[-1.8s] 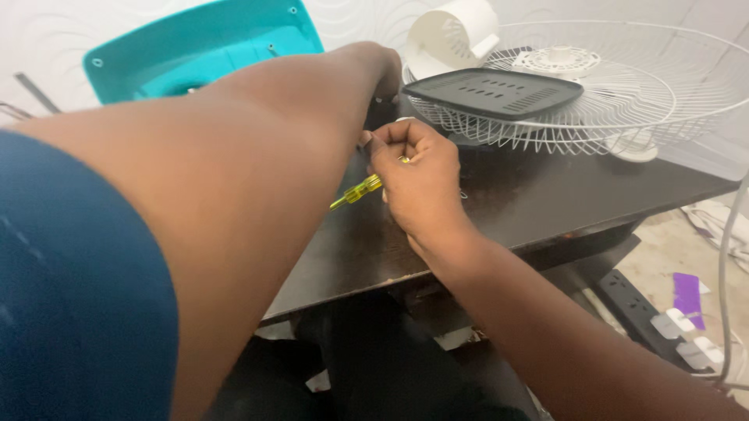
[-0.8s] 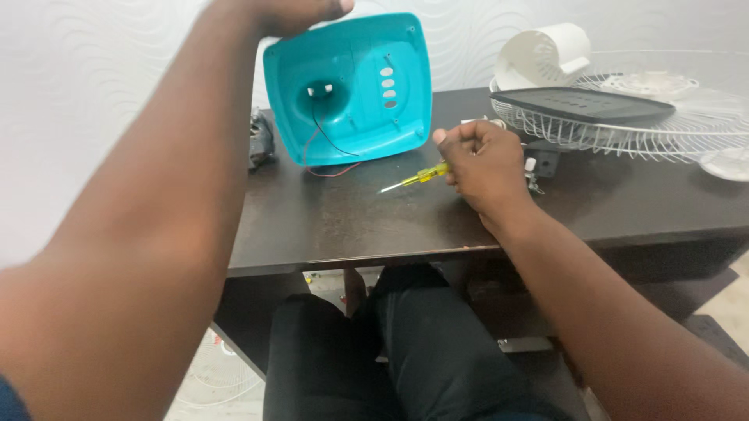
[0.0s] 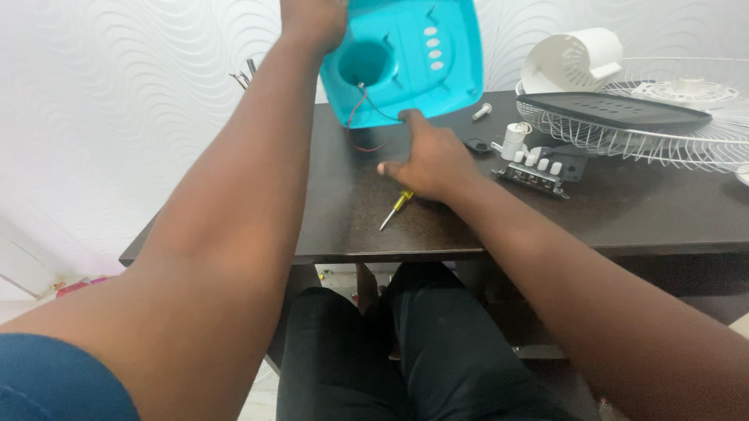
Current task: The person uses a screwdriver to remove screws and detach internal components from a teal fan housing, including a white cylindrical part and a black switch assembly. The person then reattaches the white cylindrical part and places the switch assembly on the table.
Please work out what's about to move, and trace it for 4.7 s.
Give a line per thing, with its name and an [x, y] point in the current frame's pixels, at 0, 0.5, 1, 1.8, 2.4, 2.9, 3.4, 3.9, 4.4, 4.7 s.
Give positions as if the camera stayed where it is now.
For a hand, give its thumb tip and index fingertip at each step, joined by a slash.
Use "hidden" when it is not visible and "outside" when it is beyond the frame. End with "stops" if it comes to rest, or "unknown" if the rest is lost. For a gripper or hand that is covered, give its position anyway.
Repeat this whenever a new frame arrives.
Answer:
teal fan base housing: [400, 58] [409, 51] [426, 65] [449, 64] [427, 57] [434, 51] [435, 46] [443, 63] [450, 73] [457, 72]
yellow screwdriver: [403, 200] [401, 171] [401, 157] [403, 167] [427, 120] [425, 127] [415, 144] [409, 158] stops
left hand: [344, 9]/[336, 6] [338, 31]/[334, 25] [394, 21]/[390, 11] [412, 19]/[407, 4] [340, 108]/[303, 93] [347, 116]/[304, 98] [354, 114]/[320, 108] [368, 123]/[329, 106] [374, 124]/[322, 94] [385, 120]/[333, 100]
right hand: [384, 170]/[405, 116] [397, 129]/[420, 86] [405, 114]/[421, 110] [399, 127]/[420, 135] [459, 67]/[460, 78] [453, 76]/[474, 64] [425, 96]/[495, 62] [410, 115]/[444, 72] [406, 118]/[426, 88] [405, 117]/[421, 93]

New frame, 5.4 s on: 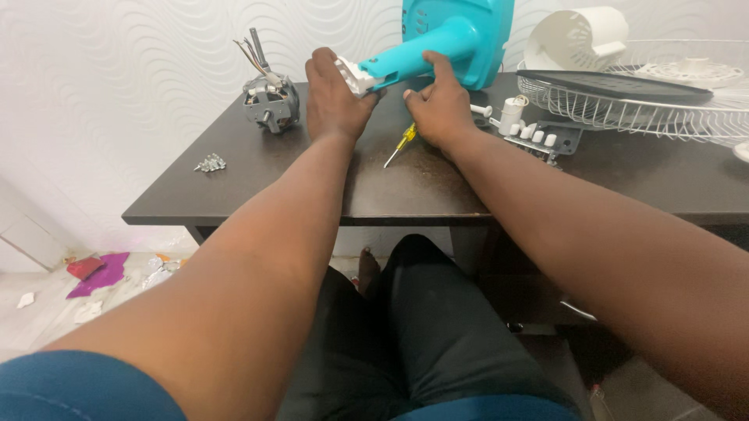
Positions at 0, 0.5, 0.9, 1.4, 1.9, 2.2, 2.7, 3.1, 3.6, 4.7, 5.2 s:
teal fan base housing: [447, 40] [433, 44] [432, 41] [398, 47] [414, 49] [410, 42] [426, 38] [419, 35] [403, 20] [416, 17] [420, 7]
yellow screwdriver: [406, 137] [407, 139] [413, 132] [407, 128] [404, 120] [407, 120] [407, 112] [406, 116] [404, 118] [403, 152] [406, 159]
white wing knob: hidden hidden hidden hidden hidden hidden [336, 54] [329, 57] [328, 56] [355, 86] [358, 88]
left hand: [382, 92]/[333, 58] [389, 101]/[342, 72] [383, 112]/[345, 71] [358, 108]/[330, 56] [355, 105]/[325, 80] [345, 102]/[318, 72] [353, 84]/[322, 79] [347, 91]/[307, 76] [345, 98]/[301, 57] [350, 115]/[316, 74] [352, 116]/[326, 86]
right hand: [409, 96]/[428, 58] [407, 101]/[425, 60] [415, 84]/[420, 78] [410, 78]/[418, 79] [410, 73]/[422, 80] [410, 70]/[427, 79] [415, 66]/[429, 78] [415, 68]/[430, 81] [413, 73]/[424, 81] [381, 98]/[399, 108] [375, 110]/[397, 118]

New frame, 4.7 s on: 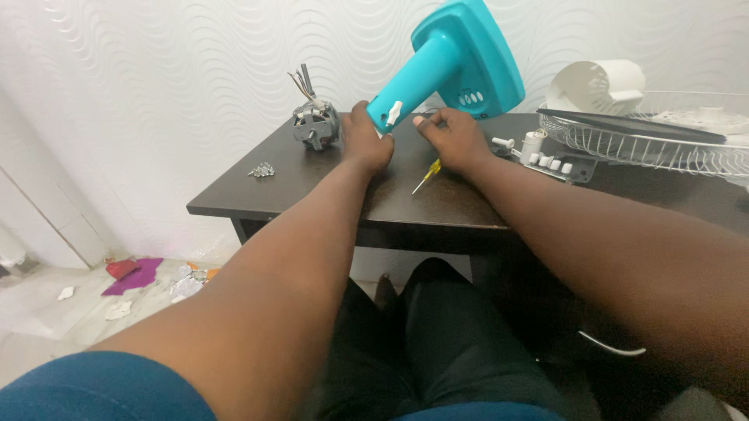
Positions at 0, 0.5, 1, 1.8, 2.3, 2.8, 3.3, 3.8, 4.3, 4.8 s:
yellow screwdriver: [432, 171] [434, 176] [418, 171] [408, 191] [404, 184] [405, 182] [406, 184] [403, 185] [404, 184] [407, 177]
white wing knob: [393, 113] [397, 115] [407, 122] [406, 129] [405, 127] [403, 128] [406, 127] [406, 129] stops
left hand: [387, 138]/[362, 101] [389, 138]/[369, 111] [396, 149]/[379, 133] [400, 148]/[381, 137] [399, 149]/[384, 137] [397, 149]/[384, 139] [398, 147]/[381, 140] [398, 146]/[384, 137] [400, 148]/[374, 121] [404, 148]/[384, 126]
right hand: [417, 123]/[431, 134] [411, 132]/[429, 142] [397, 128]/[413, 140] [397, 148]/[411, 118] [395, 142]/[415, 138] [396, 145]/[408, 127] [393, 142]/[415, 156] [394, 149]/[410, 121] [398, 150]/[402, 124] [411, 142]/[407, 128]

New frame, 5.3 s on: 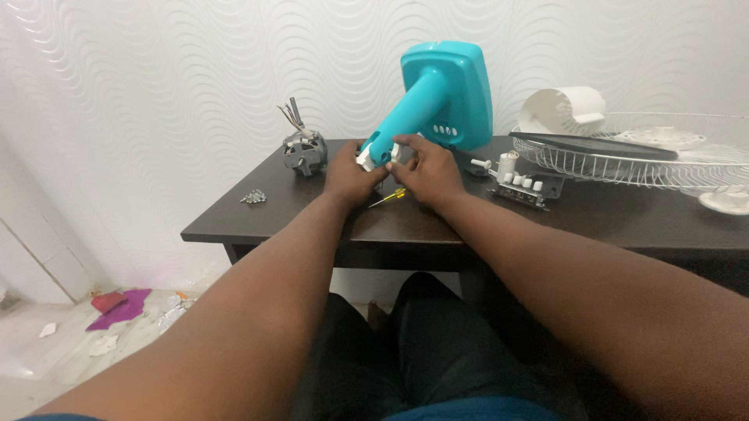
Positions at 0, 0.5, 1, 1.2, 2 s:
right hand: [391, 167]/[394, 144] [389, 162]/[411, 144] [390, 155]/[412, 150] [401, 163]/[408, 148] [391, 169]/[406, 148]

